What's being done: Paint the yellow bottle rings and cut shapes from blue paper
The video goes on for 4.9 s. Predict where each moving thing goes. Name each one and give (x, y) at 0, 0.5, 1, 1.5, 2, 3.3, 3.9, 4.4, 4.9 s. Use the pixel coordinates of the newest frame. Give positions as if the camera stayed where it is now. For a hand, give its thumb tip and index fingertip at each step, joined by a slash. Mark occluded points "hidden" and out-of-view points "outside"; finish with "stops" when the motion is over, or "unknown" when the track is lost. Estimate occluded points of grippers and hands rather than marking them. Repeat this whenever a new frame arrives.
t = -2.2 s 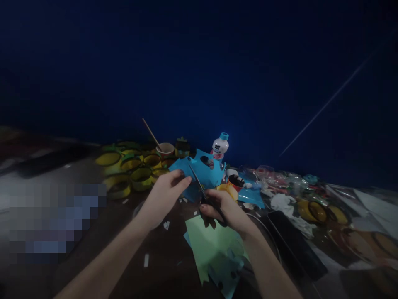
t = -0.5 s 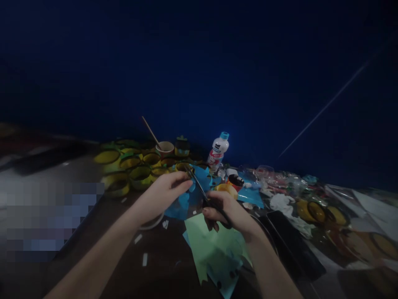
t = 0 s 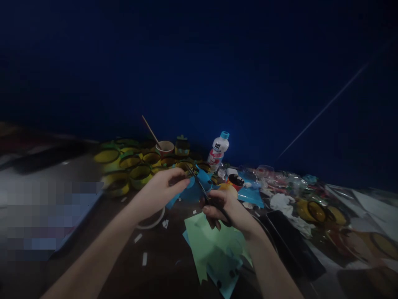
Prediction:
black-handled scissors: (206, 198) (208, 196) (214, 187) (218, 182) (212, 185) (204, 199) (203, 199) (204, 196) (205, 196)
bright blue paper sheet: (190, 189) (185, 198) (189, 234) stops
left hand: (190, 179)/(189, 185) (188, 177)/(187, 182) (197, 184)/(196, 192) (205, 189)/(203, 193) (203, 185)/(201, 188) (193, 190)/(194, 188) (193, 190)/(193, 189) (197, 187)/(198, 186) (197, 186)/(197, 186)
right hand: (201, 213)/(204, 210) (202, 214)/(208, 211) (204, 195)/(206, 192) (206, 188)/(211, 188) (200, 193)/(204, 192) (197, 217)/(200, 212) (197, 217)/(201, 213) (196, 212)/(200, 208) (197, 212)/(202, 209)

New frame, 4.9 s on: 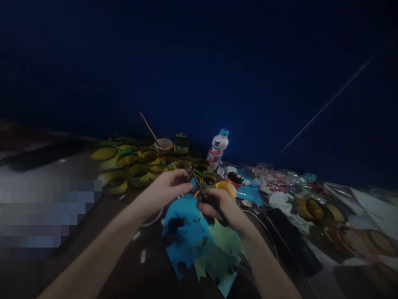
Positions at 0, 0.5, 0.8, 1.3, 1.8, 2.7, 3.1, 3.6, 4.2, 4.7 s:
black-handled scissors: (203, 194) (204, 195) (204, 195) (204, 194) (204, 194) (205, 194) (206, 205) (183, 209) (185, 206) (199, 202)
bright blue paper sheet: (187, 231) (187, 231) (187, 231) (187, 231) (187, 231) (187, 231) (187, 231) (178, 241) (178, 241) (184, 230)
left hand: (195, 184)/(195, 184) (195, 185)/(197, 184) (195, 185)/(197, 185) (194, 183)/(191, 184) (191, 179)/(188, 182) (188, 176)/(185, 179) (166, 192)/(168, 196) (141, 208)/(147, 209) (140, 208)/(147, 209) (146, 202)/(151, 202)
right hand: (195, 210)/(201, 207) (194, 213)/(200, 207) (195, 212)/(200, 207) (196, 211)/(202, 207) (197, 211)/(202, 207) (198, 207)/(203, 205) (195, 210)/(197, 194) (186, 217)/(177, 208) (190, 216)/(180, 205) (201, 213)/(191, 198)

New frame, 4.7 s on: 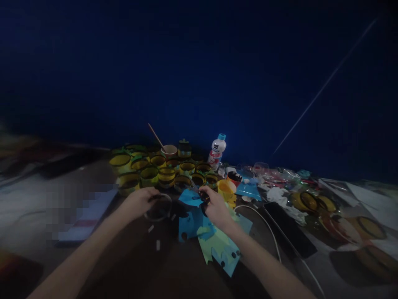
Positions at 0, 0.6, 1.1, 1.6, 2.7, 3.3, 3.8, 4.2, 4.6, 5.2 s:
black-handled scissors: (203, 196) (258, 167) (264, 178) hidden (277, 174) (240, 163) (212, 183) (205, 178) (205, 176) (207, 168)
bright blue paper sheet: (193, 215) (241, 181) (255, 188) (260, 186) stops
light blue paper sheet: (226, 253) (226, 253) (226, 253) (229, 247) (251, 212) (197, 181) (170, 165) (177, 169) stops
light green paper sheet: (213, 234) (213, 234) (213, 234) (214, 222) (204, 229) stops
left hand: (159, 198)/(162, 198) (155, 220)/(165, 211) (169, 211)/(175, 207) (212, 252)/(223, 227) (222, 199)/(220, 182) (193, 177)/(189, 176) (168, 161)/(160, 164) (175, 168)/(173, 169) (176, 168)/(174, 169) (177, 167)/(176, 165)
right hand: (206, 205)/(197, 192) (253, 179)/(251, 165) (265, 184)/(259, 175) unknown

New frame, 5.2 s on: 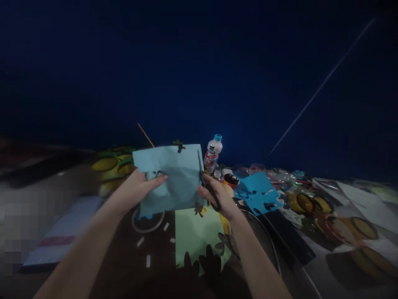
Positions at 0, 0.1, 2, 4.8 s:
black-handled scissors: (203, 175) (204, 175) (198, 197) hidden
light blue paper sheet: (170, 178) (171, 177) (171, 188) (179, 238)
left hand: (169, 175)/(168, 171) (170, 176)/(169, 170) (161, 183)/(163, 182) (180, 215)/(190, 225)
right hand: (196, 188)/(190, 181) (196, 187)/(191, 183) (196, 212)/(197, 213) unknown

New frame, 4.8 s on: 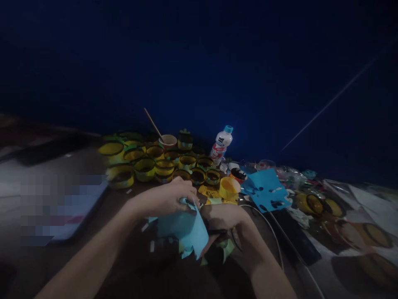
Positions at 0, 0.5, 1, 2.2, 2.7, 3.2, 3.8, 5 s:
light blue paper sheet: (185, 228) (188, 233) (195, 220) (210, 170) (210, 174) (210, 175) (211, 175) (206, 177)
left hand: (187, 206)/(197, 217) (194, 215)/(201, 224) (197, 205)/(205, 206) (193, 166)/(193, 172) (194, 168)/(194, 175) (194, 168)/(195, 174) (195, 169)/(195, 173) (191, 167)/(189, 173)

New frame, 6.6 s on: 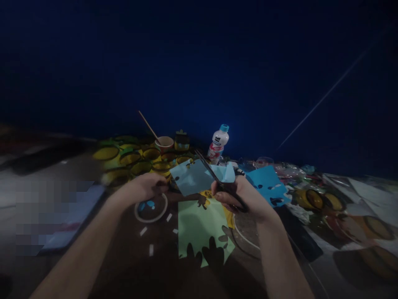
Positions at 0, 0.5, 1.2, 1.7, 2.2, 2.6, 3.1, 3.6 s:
black-handled scissors: (218, 182) (217, 182) (205, 191) (202, 184) (202, 182) (202, 180) stops
light blue paper sheet: (200, 176) (201, 174) (178, 151) (184, 152) (191, 155) (193, 155) (188, 151) (185, 144)
left hand: (169, 188)/(164, 192) (176, 157)/(184, 164) (171, 156)/(169, 148) (184, 167)/(184, 155) (191, 172)/(176, 151) (191, 173)/(179, 157) (188, 175)/(190, 171) (190, 176)/(190, 173)
right hand: (212, 194)/(214, 196) (211, 197)/(213, 198) (201, 209)/(203, 207) (194, 200)/(197, 201) (193, 197)/(196, 196) (193, 198)/(197, 196) (197, 193)/(199, 197) (197, 192)/(194, 194)

